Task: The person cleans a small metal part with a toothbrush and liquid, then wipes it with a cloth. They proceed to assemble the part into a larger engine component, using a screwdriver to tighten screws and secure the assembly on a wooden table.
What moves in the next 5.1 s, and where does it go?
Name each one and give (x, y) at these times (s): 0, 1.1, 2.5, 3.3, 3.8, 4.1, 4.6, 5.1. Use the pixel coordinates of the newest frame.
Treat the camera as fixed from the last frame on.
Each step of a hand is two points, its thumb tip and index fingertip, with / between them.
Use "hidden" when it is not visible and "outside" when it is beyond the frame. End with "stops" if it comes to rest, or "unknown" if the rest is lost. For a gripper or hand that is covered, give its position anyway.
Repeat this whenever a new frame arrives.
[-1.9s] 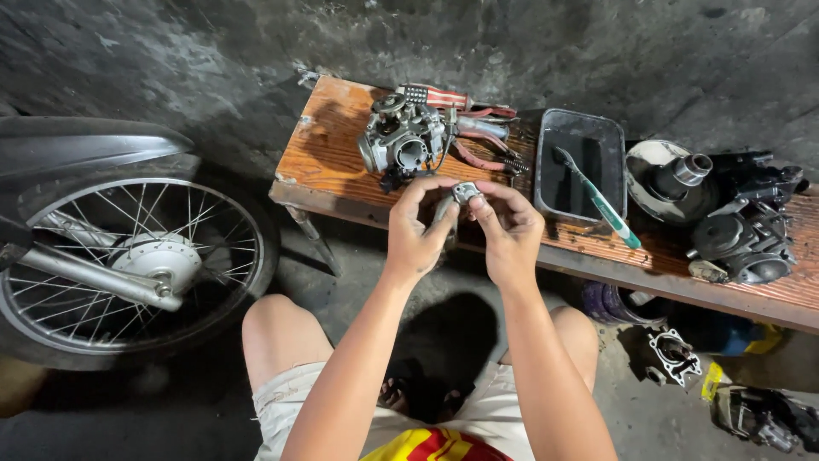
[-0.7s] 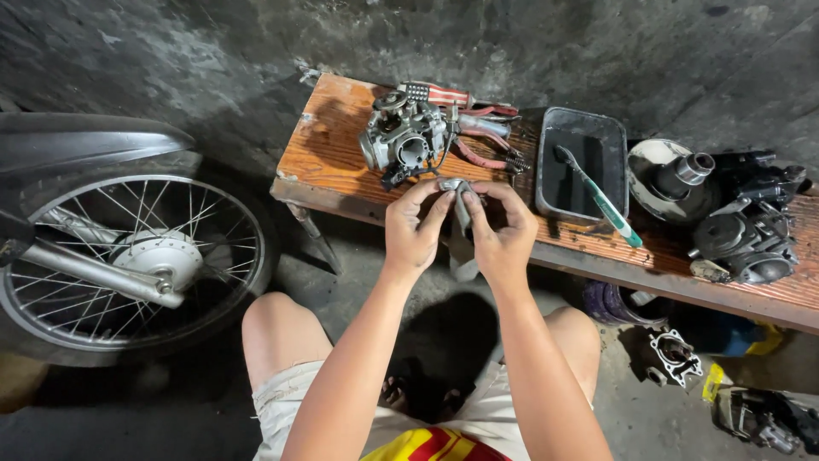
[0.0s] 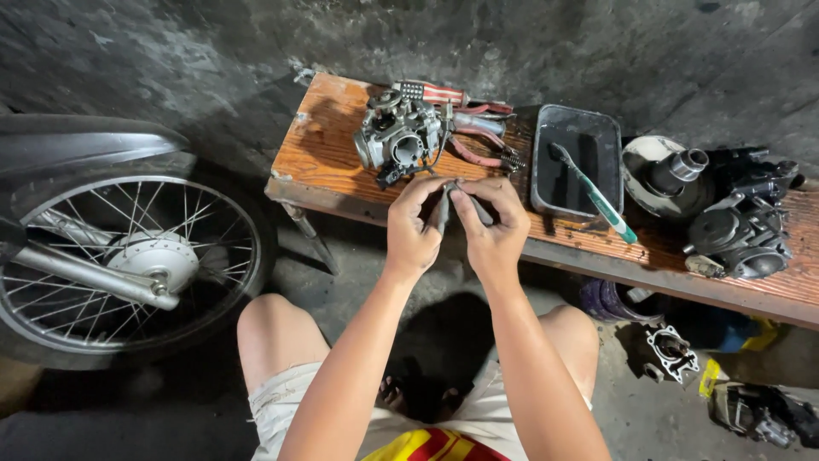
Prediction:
small silver metal cover: (450, 186) (457, 190) hidden (606, 128) (575, 123) (570, 129) (534, 143) (468, 188)
grey cloth rag: (458, 207) (452, 212) (506, 202) (590, 172) (596, 148) (589, 150) (596, 141) (492, 205)
left hand: (446, 192)/(457, 182) (452, 198)/(460, 183) (506, 193)/(511, 180) (612, 139)/(604, 127) (572, 136)/(575, 126) (573, 133)/(571, 129) (539, 150)/(536, 148) (461, 198)/(467, 198)
right hand: (453, 191)/(461, 190) (464, 196)/(464, 196) (541, 182)/(537, 178) (624, 121)/(623, 120) (618, 83)/(611, 122) (608, 101)/(603, 125) (626, 98)/(579, 104) (471, 200)/(474, 183)

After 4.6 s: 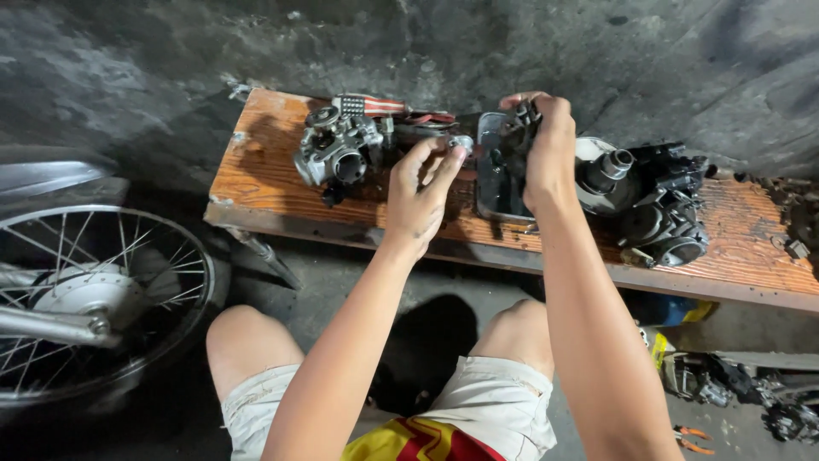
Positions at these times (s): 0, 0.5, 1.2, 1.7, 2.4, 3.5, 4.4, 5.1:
small silver metal cover: (461, 145) (405, 192) (377, 207) (370, 205) (383, 209) (382, 210) (379, 214) (366, 206)
grey cloth rag: (518, 138) (425, 208) (391, 215) (395, 210) (401, 231) (407, 240) (406, 236) (391, 237)
left hand: (464, 151)/(464, 149) (398, 202)/(405, 202) (376, 218)/(382, 215) (369, 214)/(372, 207) (380, 211)/(380, 210) (390, 222)/(380, 203) (385, 223)/(381, 205) (377, 216)/(369, 198)
right hand: (538, 97)/(499, 104) (407, 204)/(407, 187) (382, 216)/(380, 201) (393, 213)/(394, 197) (380, 223)/(387, 211) (394, 230)/(393, 221) (399, 230)/(394, 232) (376, 230)/(376, 221)

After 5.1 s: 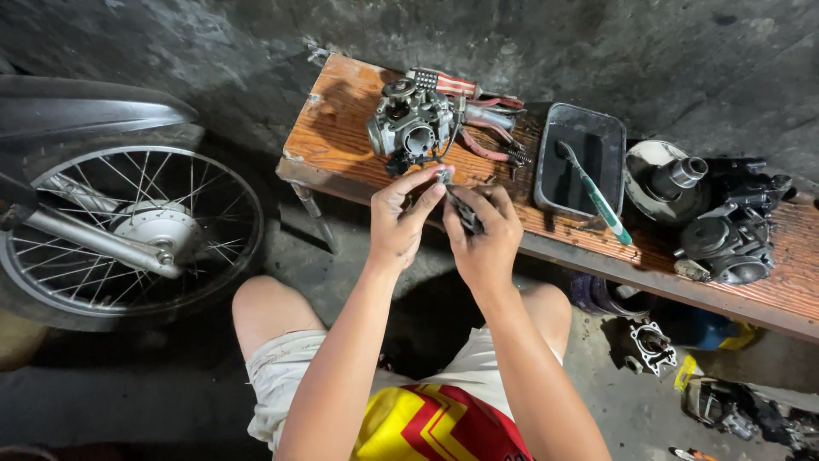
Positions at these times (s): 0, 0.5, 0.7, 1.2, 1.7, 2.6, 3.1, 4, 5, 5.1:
small silver metal cover: (443, 175) (422, 175) (399, 177) (267, 161) (291, 154) (441, 194) (453, 190) (437, 184) (486, 209) (525, 211)
grey cloth rag: (466, 209) (451, 211) (452, 208) (303, 137) (312, 143) (323, 144) stops
left hand: (452, 186)/(447, 168) (425, 184)/(418, 167) (398, 183)/(392, 166) (281, 169)/(264, 159) (302, 165)/(288, 156) (446, 198)/(444, 173) (456, 199)/(449, 172) (415, 165)/(385, 103) (460, 145)/(449, 108) (515, 162)/(522, 150)
right hand: (448, 200)/(450, 191) (429, 205)/(428, 188) (427, 203)/(435, 190) (307, 159)/(306, 155) (327, 179)/(310, 148) (455, 196)/(460, 180) (469, 193)/(472, 179) (436, 201)/(449, 184) (474, 214)/(497, 203) (510, 216)/(532, 208)

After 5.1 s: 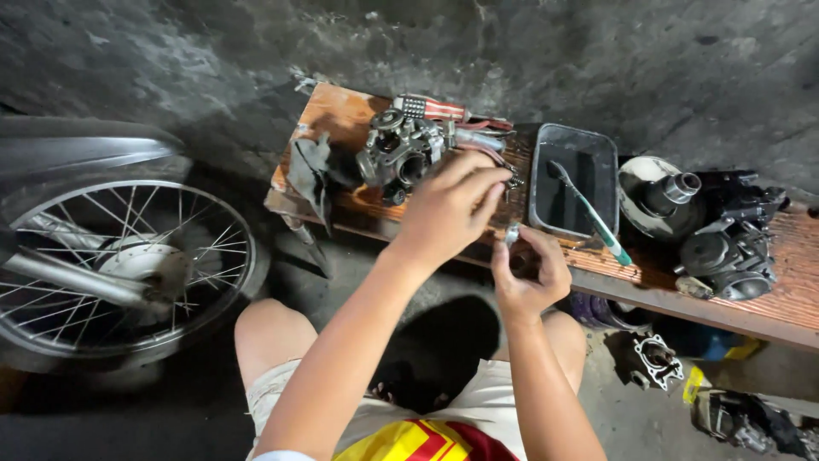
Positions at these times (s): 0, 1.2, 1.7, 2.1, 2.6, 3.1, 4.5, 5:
small silver metal cover: (511, 234) (504, 229) (498, 225) (485, 224) (477, 229) (476, 228) (483, 211) (471, 215)
left hand: (497, 186)/(503, 175) (526, 171)/(527, 159) (440, 222)/(445, 217) (441, 229)/(454, 219) (463, 239)/(472, 230) (466, 236)/(464, 223) (472, 229)/(474, 220) (458, 229)/(460, 219)
right hand: (496, 239)/(517, 230) (498, 236)/(514, 227) (491, 236)/(507, 226) (481, 237)/(494, 223) (480, 245)/(484, 229) (488, 240)/(485, 226) (481, 222)/(485, 206) (474, 223)/(477, 206)

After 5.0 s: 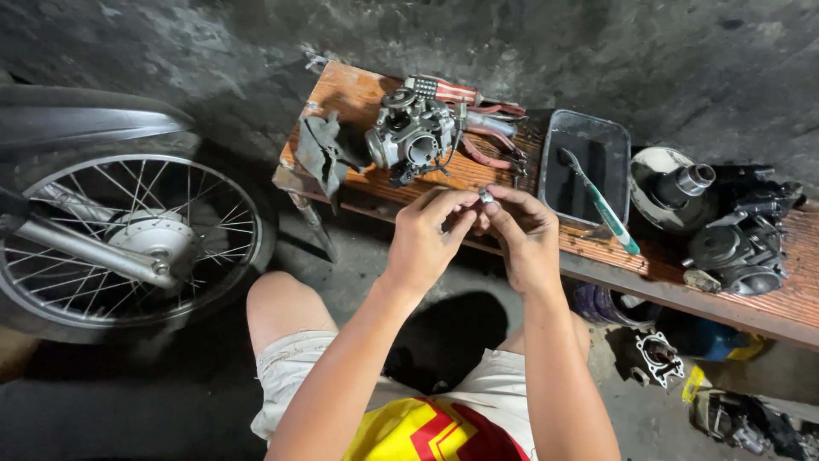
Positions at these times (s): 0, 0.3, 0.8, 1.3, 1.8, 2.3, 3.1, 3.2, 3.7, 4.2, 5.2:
small silver metal cover: (486, 197) (480, 198) (474, 198) (486, 194) (497, 190) (464, 160) (433, 159) (430, 158) (428, 156) (423, 157) hidden
silver carburetor body: (412, 133) (412, 133) (412, 133) (412, 133) (420, 134) (430, 153) stops
left hand: (474, 210)/(477, 199) (466, 210)/(469, 195) (460, 211)/(464, 195) (445, 194)/(428, 159) (429, 165)/(393, 99) (447, 193)/(409, 124) (444, 187)/(399, 122) (444, 189)/(400, 122) (445, 187)/(401, 124) (443, 184)/(402, 125) (438, 188)/(426, 157)
right hand: (489, 207)/(493, 190) (487, 208)/(489, 191) (481, 206)/(486, 193) (495, 205)/(499, 189) (507, 199)/(513, 184) (460, 170)/(474, 154) (426, 167)/(441, 150) (426, 166)/(439, 150) (430, 164)/(445, 151) (428, 166)/(440, 149) (416, 162)/(427, 156)

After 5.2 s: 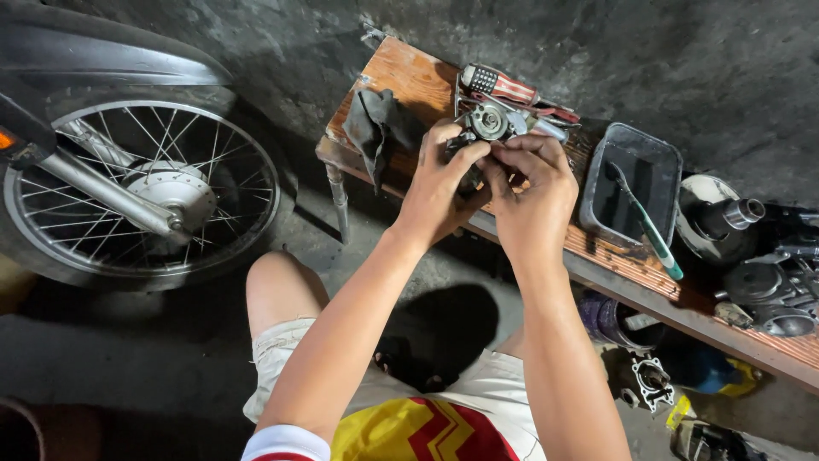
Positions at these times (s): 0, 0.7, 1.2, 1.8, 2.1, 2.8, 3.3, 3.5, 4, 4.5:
silver carburetor body: (484, 142) (484, 140) (489, 145) (492, 150) (492, 147) (499, 142) (500, 140) (496, 139) (498, 139) (501, 148)
left hand: (491, 182)/(491, 147) (486, 172)/(479, 121) (499, 164)/(479, 130) (501, 156)/(479, 139) (509, 161)/(502, 112) (506, 153)/(507, 120) (506, 151)/(502, 115) (500, 154)/(488, 115) (504, 158)/(492, 119) (513, 171)/(501, 133)
right hand: (484, 151)/(496, 147) (494, 149)/(495, 140) (501, 167)/(504, 155) (506, 167)/(506, 166) (504, 168)/(508, 171) (492, 191)/(524, 172) (488, 199)/(536, 177) (495, 194)/(522, 175) (505, 183)/(519, 163) (512, 184)/(516, 176)

